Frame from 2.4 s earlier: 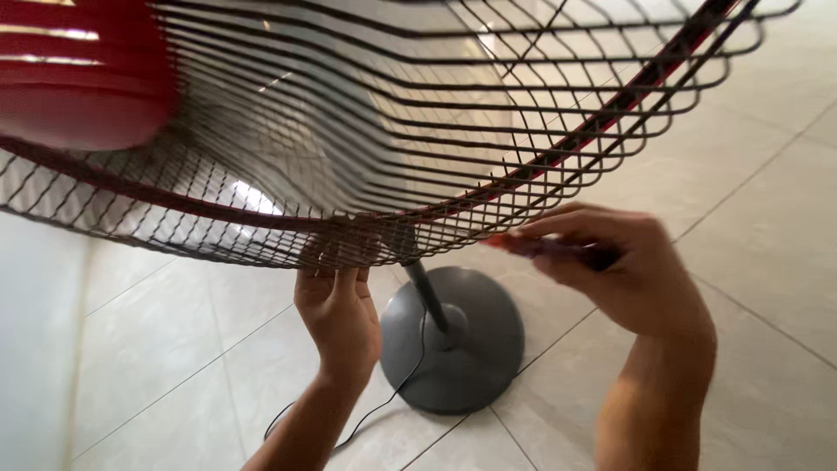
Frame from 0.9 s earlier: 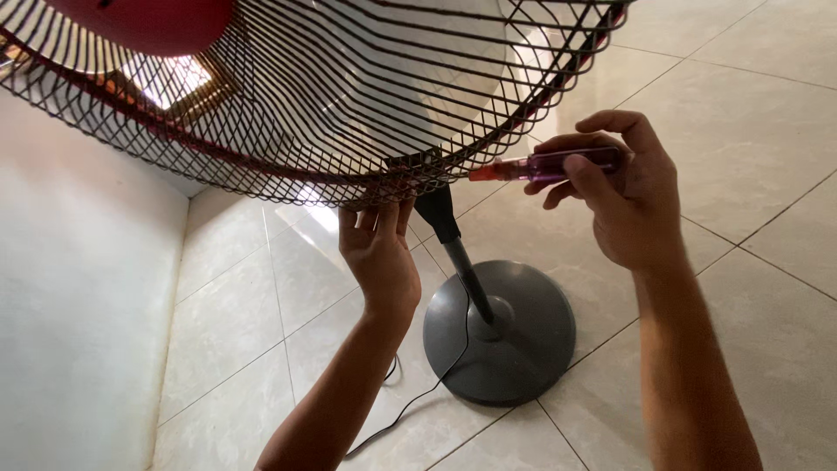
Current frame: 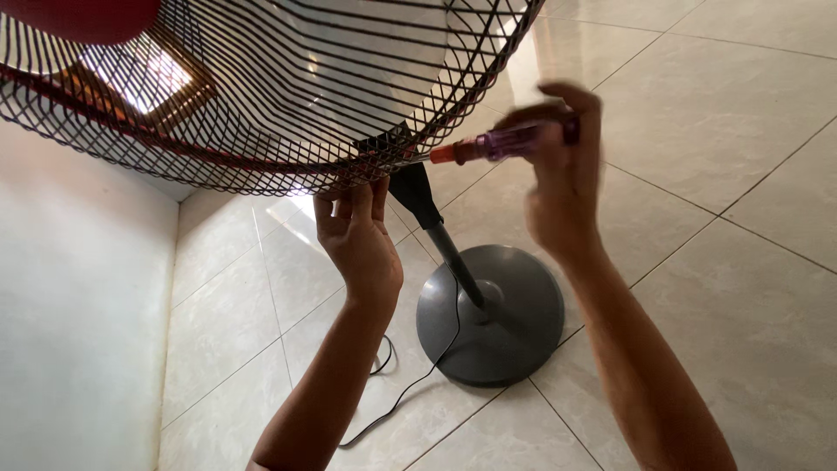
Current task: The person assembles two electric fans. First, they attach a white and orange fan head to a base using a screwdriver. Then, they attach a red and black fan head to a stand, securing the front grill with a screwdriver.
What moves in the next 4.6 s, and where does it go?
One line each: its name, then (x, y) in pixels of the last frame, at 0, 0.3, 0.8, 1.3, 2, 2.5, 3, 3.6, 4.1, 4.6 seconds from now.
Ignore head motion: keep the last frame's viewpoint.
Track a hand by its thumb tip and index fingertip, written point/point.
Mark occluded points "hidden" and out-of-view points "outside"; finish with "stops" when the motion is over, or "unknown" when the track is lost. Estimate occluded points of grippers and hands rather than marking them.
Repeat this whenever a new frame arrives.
purple and orange screwdriver: (490, 145) (489, 154) (481, 156) (481, 153) (475, 166) (480, 164) (484, 175) (478, 177) (481, 184) (481, 188)
red plastic grill rim ring: (294, 170) (305, 167) (298, 170) (305, 171) (317, 170) (328, 163) (345, 164) (342, 168) stops
left hand: (360, 182)/(347, 167) (362, 185)/(352, 177) (353, 189)/(342, 182) (355, 187)/(351, 190) (358, 188)/(358, 187) (361, 184)/(357, 170) (379, 180)/(381, 176) (378, 182)/(380, 181) stops
right hand: (530, 120)/(533, 89) (516, 128)/(533, 112) (523, 140)/(518, 134) (514, 142)/(523, 124) (506, 161)/(509, 150) (500, 175)/(504, 152) (495, 191)/(506, 166) (500, 184)/(503, 166) (510, 175)/(510, 179) (499, 193)/(510, 181)

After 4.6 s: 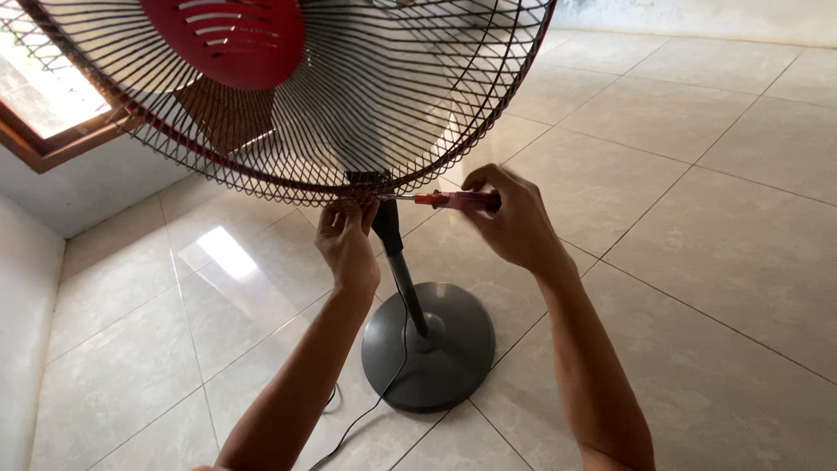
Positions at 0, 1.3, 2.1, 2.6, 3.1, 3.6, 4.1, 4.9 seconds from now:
purple and orange screwdriver: (445, 200) (441, 201) (434, 207) (442, 219) (441, 222) (403, 216) (435, 183) (468, 340)
wire front fan grill with red hub: (225, 26) (225, 26) (225, 26) (225, 26) (225, 26) (164, 62) (290, 288) (326, 363)
red plastic grill rim ring: (320, 188) (320, 198) (337, 204) (378, 206) (390, 217) (371, 219) (515, 195) (515, 195)
left hand: (352, 202)/(355, 202) (350, 205)/(354, 204) (349, 209)/(352, 206) (355, 214)/(357, 209) (350, 222)/(357, 215) (317, 223)/(324, 216) (340, 228)/(328, 211) (274, 346)/(260, 276)
right hand: (460, 203)/(467, 194) (457, 199)/(462, 196) (446, 222)/(449, 200) (451, 220)/(455, 217) (450, 237)/(449, 227) (402, 225)/(405, 219) (423, 234)/(424, 223) (484, 358)/(471, 340)

